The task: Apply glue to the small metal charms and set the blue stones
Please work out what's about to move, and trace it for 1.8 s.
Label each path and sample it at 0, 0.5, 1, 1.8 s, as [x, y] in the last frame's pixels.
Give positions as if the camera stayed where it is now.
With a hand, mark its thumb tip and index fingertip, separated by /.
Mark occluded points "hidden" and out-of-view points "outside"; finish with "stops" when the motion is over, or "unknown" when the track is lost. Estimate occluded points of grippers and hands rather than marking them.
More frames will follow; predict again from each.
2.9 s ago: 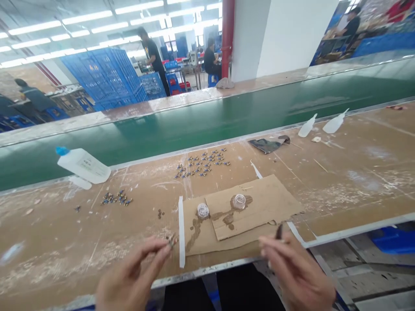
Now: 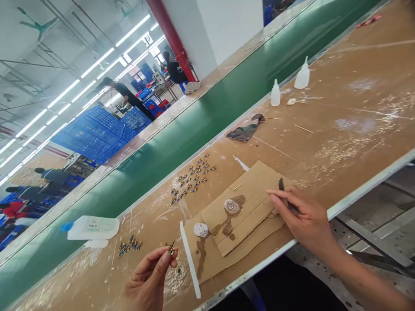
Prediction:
small metal hand tool with white end: [284, 194] [285, 191] [288, 189] [291, 187]
small metal charm: [172, 248] [226, 207] [236, 200] [227, 202]
left hand: [171, 255]/[168, 250] [226, 211]/[224, 212] [236, 200]/[233, 204] [227, 205]/[223, 207]
right hand: [275, 198]/[267, 193] [280, 193]/[269, 190] [284, 190]/[273, 189] [285, 190]/[276, 187]

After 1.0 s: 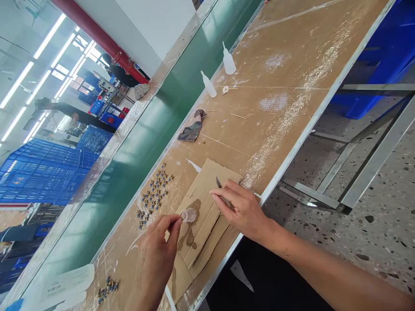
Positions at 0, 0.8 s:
small metal charm: [182, 218] [170, 226]
left hand: [179, 219]/[182, 222] [167, 231]/[168, 232]

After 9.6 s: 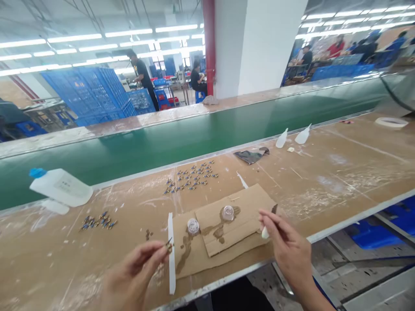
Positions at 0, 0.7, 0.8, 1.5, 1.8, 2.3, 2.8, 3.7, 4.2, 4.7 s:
small metal hand tool with white end: [270, 219] [274, 209] [274, 210] [276, 213] stops
small metal charm: [169, 246] [213, 161] [213, 161] hidden hidden hidden hidden hidden hidden hidden
tiny dark stone: hidden hidden hidden [147, 237] [148, 238] [150, 244] [154, 258] [158, 259] stops
left hand: [172, 237]/[169, 237] [219, 163]/[215, 161] [215, 160]/[211, 159] [142, 242]/[146, 243] [145, 244]/[150, 244] [149, 245]/[149, 254] [151, 258]/[154, 266] [151, 268]/[159, 258] [144, 260]/[150, 253] [147, 237]/[151, 238]
right hand: [264, 223]/[258, 213] [268, 210]/[263, 203] [269, 210]/[264, 203] [269, 215]/[266, 208] stops

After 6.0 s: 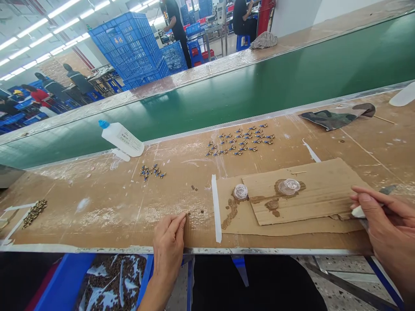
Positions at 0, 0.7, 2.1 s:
left hand: [184, 221]/[188, 214] [186, 220]/[191, 211] [183, 205]/[187, 203]

